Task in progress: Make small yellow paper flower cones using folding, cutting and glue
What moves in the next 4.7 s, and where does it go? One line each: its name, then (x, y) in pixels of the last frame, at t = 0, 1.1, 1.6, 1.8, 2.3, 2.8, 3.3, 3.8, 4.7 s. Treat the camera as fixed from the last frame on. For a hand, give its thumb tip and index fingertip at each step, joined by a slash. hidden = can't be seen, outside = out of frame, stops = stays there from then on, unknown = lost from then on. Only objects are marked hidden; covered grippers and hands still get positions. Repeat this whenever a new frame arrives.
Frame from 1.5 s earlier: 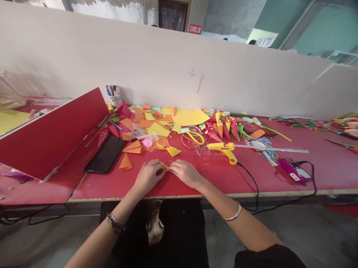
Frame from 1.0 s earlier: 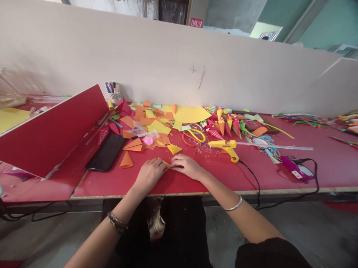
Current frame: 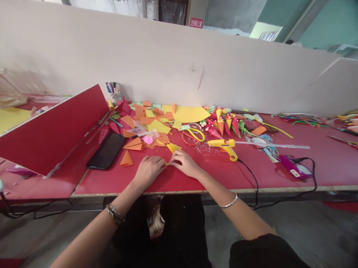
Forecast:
yellow fringed paper piece: (167, 164) (161, 159) (160, 159) (161, 159) (163, 160) (164, 160) (162, 160) (159, 161) (163, 164)

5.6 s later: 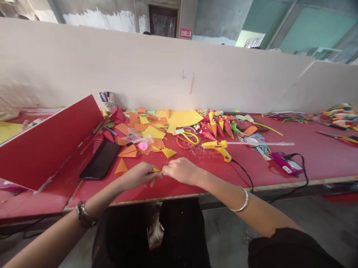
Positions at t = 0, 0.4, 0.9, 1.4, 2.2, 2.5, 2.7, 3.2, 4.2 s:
yellow fringed paper piece: (157, 170) (158, 174) (159, 178) (159, 175) (162, 175) (153, 166) (151, 162) (152, 154) (152, 154)
yellow fringed paper piece: (168, 153) (168, 153) (168, 153) (168, 153) (168, 153) (168, 153) (168, 153) (170, 151) (159, 168)
thin wooden stick: hidden hidden hidden hidden hidden (171, 167) (176, 145) (171, 146) (169, 166)
left hand: (161, 174)/(158, 182) (160, 176)/(153, 182) (160, 180)/(155, 184) (160, 176)/(152, 185) (159, 173)/(154, 176) (151, 167)/(144, 168) (150, 164)/(146, 157) (155, 167)/(150, 157) (158, 166)/(161, 180)
right hand: (164, 174)/(167, 173) (163, 178)/(167, 185) (164, 178)/(168, 178) (165, 174)/(166, 176) (164, 175)/(168, 181) (181, 167)/(184, 169) (183, 153)/(183, 154) (174, 151)/(173, 153) (174, 164)/(179, 165)

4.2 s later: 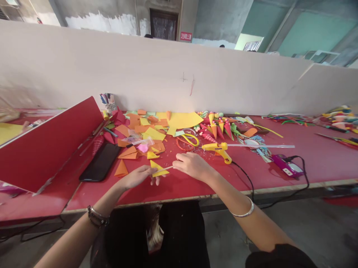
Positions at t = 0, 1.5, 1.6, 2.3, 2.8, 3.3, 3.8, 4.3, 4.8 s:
yellow fringed paper piece: (159, 170) (159, 172) (160, 173) (164, 181) (161, 182) (160, 182) (164, 187) (156, 182) (160, 178)
thin wooden stick: (169, 167) (177, 166) (177, 167) (181, 171) (183, 173) (182, 174) (182, 173) (182, 173) hidden
left hand: (159, 168)/(161, 182) (165, 172)/(165, 184) (166, 173)/(165, 185) (161, 179)/(161, 182) (167, 183)/(162, 195) (163, 183)/(158, 192) (165, 188)/(161, 192) (163, 182)/(156, 193) (158, 178)/(158, 182)
right hand: (175, 166)/(179, 167) (168, 175)/(171, 173) (167, 177)/(172, 174) (169, 176)/(172, 182) (169, 183)/(173, 181) (166, 181)/(169, 182) (168, 187)/(174, 191) (167, 179)/(167, 181) (166, 181)/(172, 187)

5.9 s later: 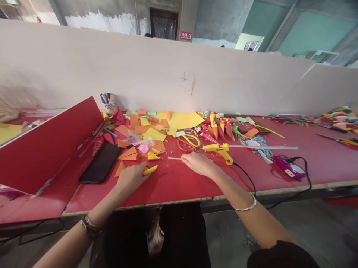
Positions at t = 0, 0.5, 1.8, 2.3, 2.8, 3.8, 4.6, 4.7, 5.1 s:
yellow fringed paper piece: (150, 170) (153, 169) (153, 158) (151, 161) (153, 161) (173, 146) stops
thin wooden stick: (182, 159) (178, 152) (180, 154) stops
left hand: (151, 172)/(146, 171) (154, 173)/(150, 162) (153, 166)/(154, 162) (148, 165)/(150, 164) (145, 164)/(146, 164) (149, 153)/(149, 154) (152, 154)/(152, 155) (151, 155)/(152, 155) (151, 157)/(152, 158)
right hand: (182, 161)/(184, 164) (174, 153)/(171, 147) (159, 165)/(153, 163) (157, 168)/(156, 168) (165, 164)/(163, 167) (177, 152)/(173, 152) (164, 162)/(160, 150) (165, 161)/(161, 151) (162, 166)/(160, 149)

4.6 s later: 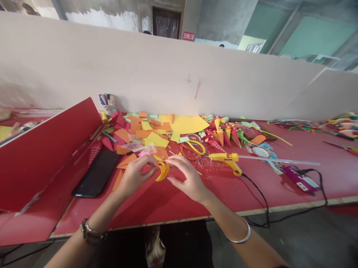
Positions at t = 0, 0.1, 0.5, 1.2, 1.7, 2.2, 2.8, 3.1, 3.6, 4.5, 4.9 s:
yellow fringed paper piece: (162, 170) (162, 171) (163, 173) (158, 172) (176, 166) (167, 173) (162, 172) (163, 173) (166, 183) (172, 178) (173, 179)
yellow hot glue gun: (228, 159) (228, 159) (228, 159) (228, 159) (228, 159) (228, 159) (228, 159) (228, 159) (228, 159) (212, 173) (208, 173)
left hand: (156, 166)/(156, 167) (155, 167)/(156, 167) (155, 169)/(156, 171) (148, 168)/(147, 169) (146, 172)/(146, 172) (162, 177)/(158, 179) (154, 174)/(152, 179) (154, 174)/(151, 178) (157, 181)/(156, 187) (163, 176)/(164, 177) (164, 177)/(166, 177)
right hand: (171, 177)/(166, 163) (171, 176)/(167, 164) (168, 181)/(166, 161) (173, 181)/(173, 183) (181, 175)/(179, 178) (173, 183)/(171, 184) (183, 179)/(182, 181) (194, 177)/(193, 181) (228, 167)/(234, 163) (202, 178)/(212, 181) (204, 178)/(208, 181)

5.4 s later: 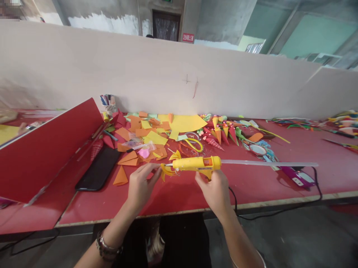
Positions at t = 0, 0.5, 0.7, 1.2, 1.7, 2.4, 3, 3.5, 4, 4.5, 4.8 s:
yellow fringed paper piece: (167, 171) (168, 171) (166, 171) (162, 170) (163, 170) (162, 172) (154, 174) (155, 173) (159, 159) (159, 162) (159, 164)
yellow fringed paper piece: (176, 155) (176, 155) (176, 155) (176, 155) (176, 155) (176, 155) (176, 155) (175, 156) (174, 155) (172, 146) (169, 155)
yellow hot glue gun: (199, 165) (198, 164) (197, 164) (195, 162) (195, 162) (227, 155) (230, 157) stops
left hand: (159, 169)/(160, 170) (159, 170)/(161, 171) (158, 169)/(160, 170) (156, 168)/(157, 170) (156, 169)/(157, 170) (154, 169)/(155, 170) (146, 170)/(148, 170) (148, 167)/(152, 167) (154, 153)/(156, 154) (155, 157)/(158, 158) (156, 158)/(159, 159)
right hand: (200, 170)/(201, 172) (200, 170)/(201, 173) (200, 170)/(201, 173) (199, 171)/(198, 168) (200, 170)/(199, 168) (224, 163)/(228, 162) (230, 172)/(237, 168) (185, 157)/(174, 157) (179, 154)/(175, 155) (178, 153)/(175, 155) (177, 159)/(175, 160)

